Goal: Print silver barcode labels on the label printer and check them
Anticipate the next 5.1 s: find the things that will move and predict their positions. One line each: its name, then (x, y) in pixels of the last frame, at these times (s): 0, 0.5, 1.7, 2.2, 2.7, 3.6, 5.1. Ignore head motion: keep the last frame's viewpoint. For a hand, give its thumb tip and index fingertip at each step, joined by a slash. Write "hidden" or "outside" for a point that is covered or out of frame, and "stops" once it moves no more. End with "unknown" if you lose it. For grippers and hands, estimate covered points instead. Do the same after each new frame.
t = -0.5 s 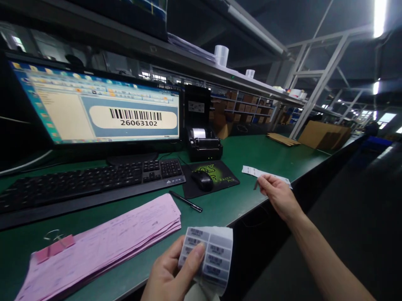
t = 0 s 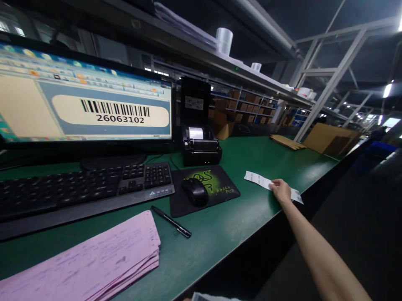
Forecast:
long strip of silver barcode labels: outside (204, 287) (91, 173) (53, 220) hidden outside (60, 273)
right hand: (271, 180)/(273, 181) (248, 254)/(237, 245) outside unknown

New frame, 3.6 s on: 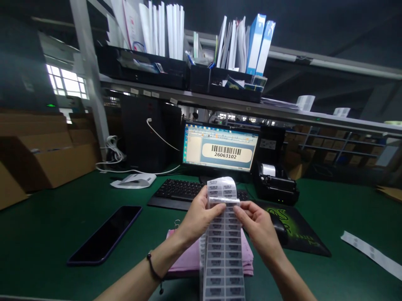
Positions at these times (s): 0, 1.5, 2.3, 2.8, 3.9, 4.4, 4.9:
long strip of silver barcode labels: (224, 247) (219, 233) (213, 241) (217, 243) (223, 232) (220, 225) (218, 219)
smartphone in purple case: (107, 235) (107, 235) (107, 235) (118, 229) (126, 229) (121, 241) (120, 240)
left hand: (228, 204)/(224, 188) (221, 212)/(218, 203) (219, 211)/(216, 204) (218, 214)/(216, 207) (223, 224)/(221, 216) unknown
right hand: (235, 209)/(232, 209) (227, 213)/(223, 217) (201, 206)/(205, 202) (50, 262)/(80, 239) (111, 242)/(140, 220) (113, 236)/(137, 227) (137, 229)/(138, 231)

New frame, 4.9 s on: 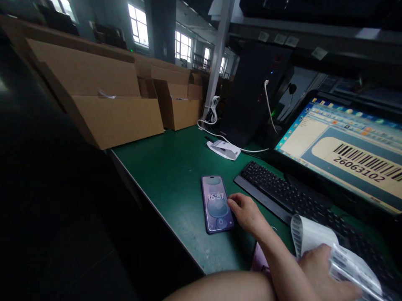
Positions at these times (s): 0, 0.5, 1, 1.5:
long strip of silver barcode labels: (345, 271) (339, 258) (344, 263) (344, 264)
right hand: (229, 201)/(226, 201) (223, 210)/(235, 215) (216, 215)/(233, 252) (217, 216)/(236, 252)

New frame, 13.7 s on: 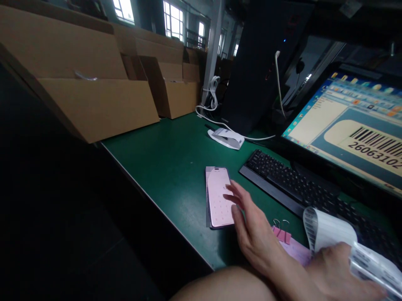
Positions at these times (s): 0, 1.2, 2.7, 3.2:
long strip of silver barcode labels: (355, 255) (361, 260) outside outside
left hand: outside/(360, 264) outside/(361, 265) outside/(373, 279) (392, 289)/(383, 276)
right hand: (234, 210)/(231, 183) (249, 208)/(247, 189) (246, 209)/(244, 185) (245, 214)/(249, 182)

